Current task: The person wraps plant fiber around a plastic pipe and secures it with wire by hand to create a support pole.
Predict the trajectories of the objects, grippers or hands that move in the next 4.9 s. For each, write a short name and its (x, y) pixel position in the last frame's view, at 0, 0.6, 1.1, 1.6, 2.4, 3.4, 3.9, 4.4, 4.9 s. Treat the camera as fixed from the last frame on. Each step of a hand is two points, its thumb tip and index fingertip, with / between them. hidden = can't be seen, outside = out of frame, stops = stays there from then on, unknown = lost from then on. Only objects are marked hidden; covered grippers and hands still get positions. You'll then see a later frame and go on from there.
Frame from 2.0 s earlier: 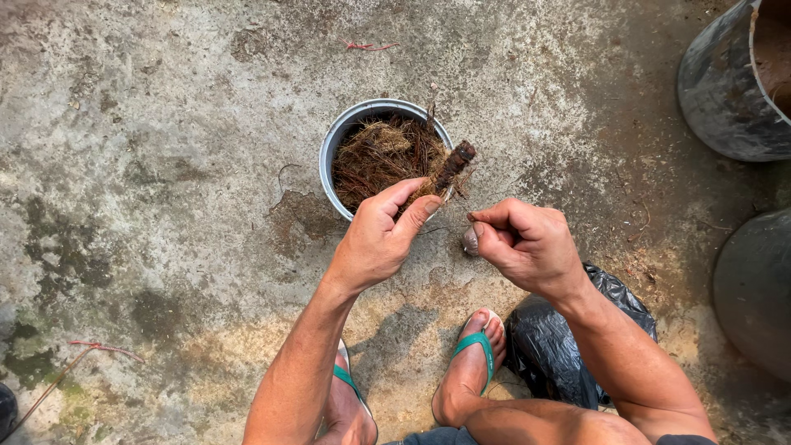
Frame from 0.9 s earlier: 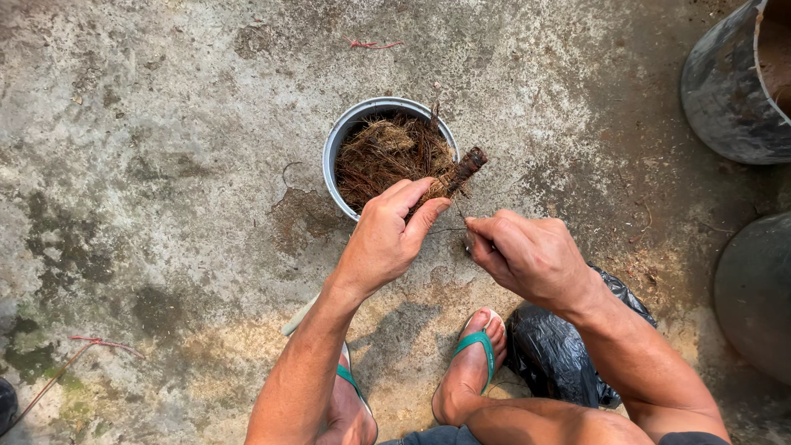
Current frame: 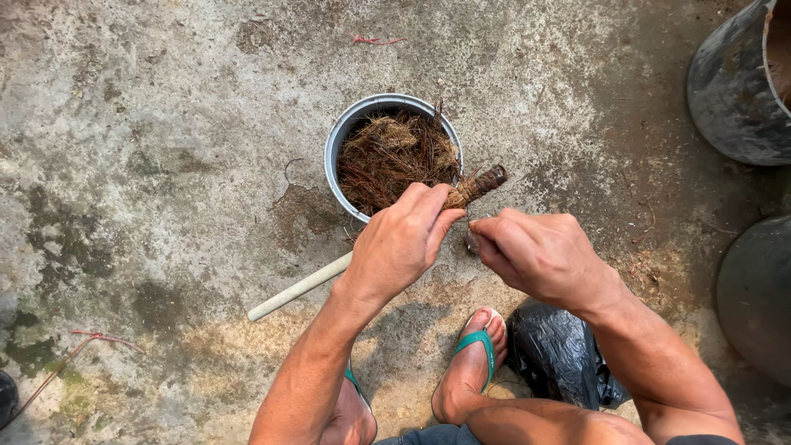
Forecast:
fiber-wrapped plastic pipe: (414, 222) (401, 244) (420, 234) (430, 216) (421, 212) (407, 231) (412, 245) (424, 209) (419, 207)
thin dark wire: (468, 222) (473, 213) (474, 204) (469, 214) (461, 209) (464, 219) (471, 211) (456, 204) (451, 203)
left hand: (457, 216)/(446, 192) (474, 248)/(458, 225) (474, 244)/(467, 214) (460, 222)/(457, 183) (451, 215)/(440, 190) (454, 223)/(434, 212) (476, 251)/(450, 240) (446, 214)/(433, 197) (427, 209)/(419, 195)
right hand: (478, 243)/(480, 228) (484, 224)/(486, 209) (481, 204)/(478, 204) (476, 204)/(469, 204) (468, 216)/(468, 208) (487, 249)/(472, 225) (480, 214)/(474, 205) (466, 206)/(456, 209) (468, 212)/(461, 207)

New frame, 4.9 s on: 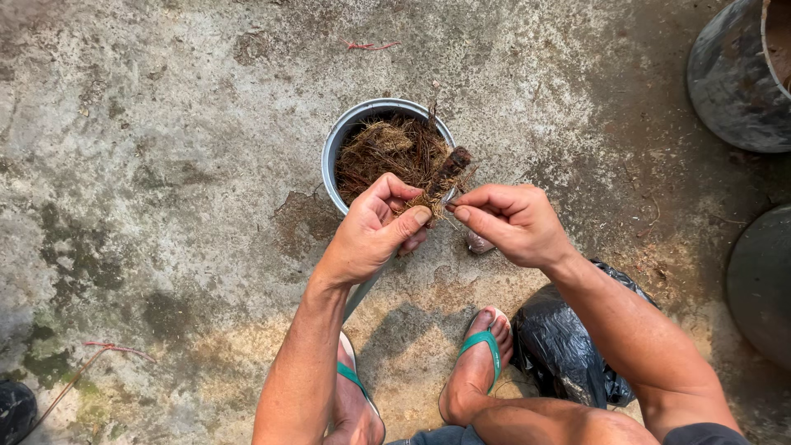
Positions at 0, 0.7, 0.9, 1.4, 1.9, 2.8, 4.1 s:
fiber-wrapped plastic pipe: (414, 213) (420, 218) (420, 222) (401, 251) (412, 265) (429, 232) (426, 224)
thin dark wire: (447, 206) (455, 217) (456, 218) (452, 230) (474, 242) (470, 231) (462, 220)
left hand: (422, 214)/(414, 201) (443, 220)/(428, 202) (445, 221)/(427, 203) (456, 245)/(435, 230) (476, 281)/(465, 257) (455, 238)/(437, 223) (451, 225)/(434, 208)
right hand: (464, 215)/(457, 210) (464, 228)/(461, 218) (461, 237)/(459, 221) (478, 246)/(458, 225) (486, 246)/(475, 234) (476, 221)/(466, 217) (469, 232)/(470, 218)

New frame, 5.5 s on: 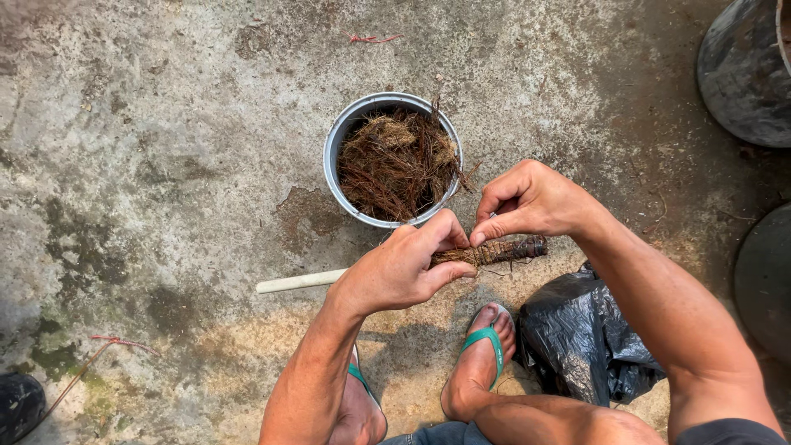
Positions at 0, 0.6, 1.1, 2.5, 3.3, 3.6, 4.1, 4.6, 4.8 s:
fiber-wrapped plastic pipe: (426, 262) (407, 252) (332, 177) (374, 217) (369, 212) (359, 211) (343, 215) (347, 212) (353, 209)
thin dark wire: (475, 244) (484, 216) (489, 182) (430, 268) hidden hidden hidden hidden hidden
left hand: (474, 273)/(461, 244) (444, 265)/(446, 244) (326, 166)/(319, 149) (375, 204)/(372, 186) (361, 175)/(360, 177) (353, 180)/(346, 176) (323, 176)/(322, 170) (324, 172)/(321, 171) (332, 173)/(329, 169)
right hand: (481, 238)/(484, 230) (495, 201)/(508, 198) (518, 187)/(511, 191) (407, 211)/(403, 176) (382, 212)/(378, 168) (377, 230)/(368, 172) (402, 219)/(405, 198) (374, 228)/(362, 212) (376, 225)/(366, 212)

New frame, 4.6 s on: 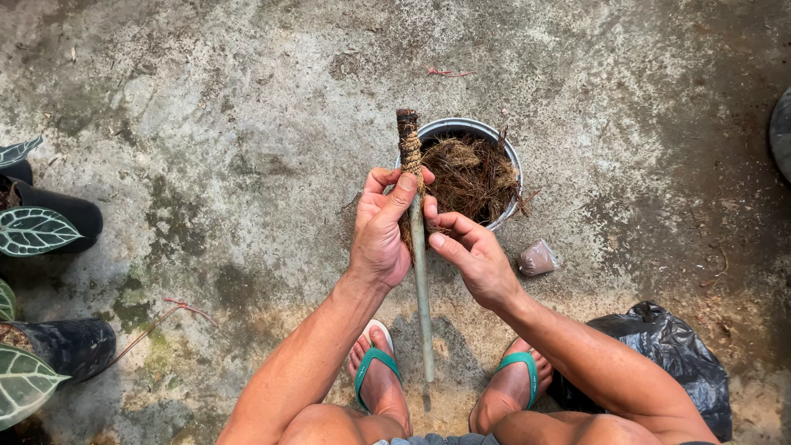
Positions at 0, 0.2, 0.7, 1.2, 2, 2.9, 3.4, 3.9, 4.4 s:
fiber-wrapped plastic pipe: (417, 216) (420, 218) (419, 220) (424, 222) (416, 227) (397, 228) stops
tuft of brown plant fiber: (459, 153) (459, 153) (459, 153) (459, 153) (459, 153) (462, 154) (474, 156) (466, 154) (482, 143)
left hand: (404, 178)/(400, 178) (410, 180)/(406, 178) (413, 184)/(405, 181) (419, 190)/(409, 187) (416, 191)/(405, 190) (386, 186)/(380, 185) (381, 186)/(375, 185) (388, 187)/(382, 187) (387, 183)/(381, 183)
right hand: (435, 239)/(425, 223) (436, 237)/(428, 225) (417, 258)/(425, 218) (415, 251)/(432, 204) (413, 244)/(424, 231) (468, 167)/(478, 164) (499, 159)/(501, 150) (476, 176)/(484, 155) (494, 152)/(493, 140)

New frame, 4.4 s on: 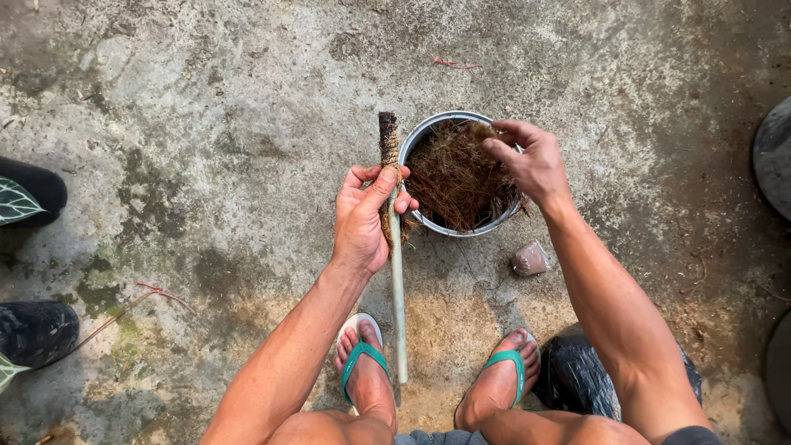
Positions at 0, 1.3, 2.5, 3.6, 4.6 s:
fiber-wrapped plastic pipe: (394, 220) (431, 215) (409, 208) (419, 208) (426, 209)
tuft of brown plant fiber: (482, 136) (458, 189) (436, 193) (453, 201) (434, 222)
left hand: (386, 171)/(378, 171) (434, 173)/(426, 170) (405, 161)/(398, 159) (416, 169)/(406, 165) (423, 174)/(412, 170)
right hand: (492, 146)/(491, 133) (457, 219)/(474, 199) (466, 206)/(460, 193) (469, 196)/(465, 183) (442, 216)/(445, 210)

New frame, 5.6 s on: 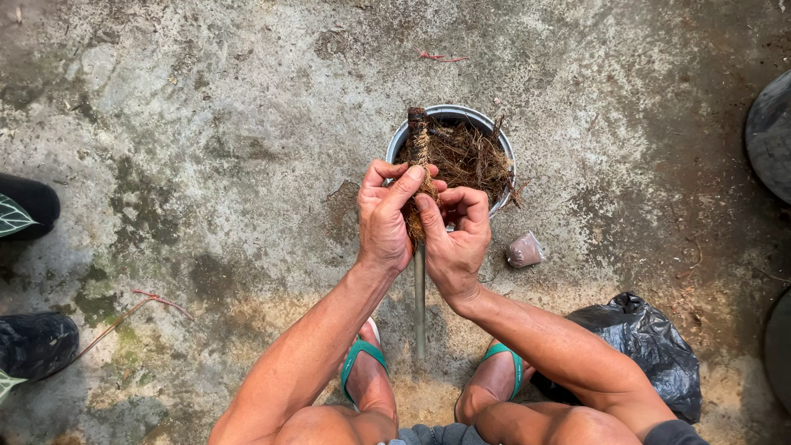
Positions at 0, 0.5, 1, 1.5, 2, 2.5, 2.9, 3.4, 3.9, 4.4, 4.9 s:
left hand: (412, 172)/(405, 171) (412, 172)/(406, 172) (415, 174)/(408, 173) (403, 183)/(410, 176) (413, 184)/(410, 172) (404, 176)/(399, 167) (393, 176)/(392, 163) (396, 178)/(394, 164) (399, 181)/(397, 167) (395, 177)/(392, 165) (391, 176)/(389, 165)
right hand: (423, 202)/(440, 195) (418, 202)/(429, 189) (419, 199)/(430, 189) (422, 201)/(432, 188) (432, 209)/(430, 189) (421, 210)/(423, 184) (419, 215)/(424, 186) (421, 218)/(435, 201) (429, 208)/(439, 199) (419, 218)/(421, 192) (415, 223)/(416, 194)

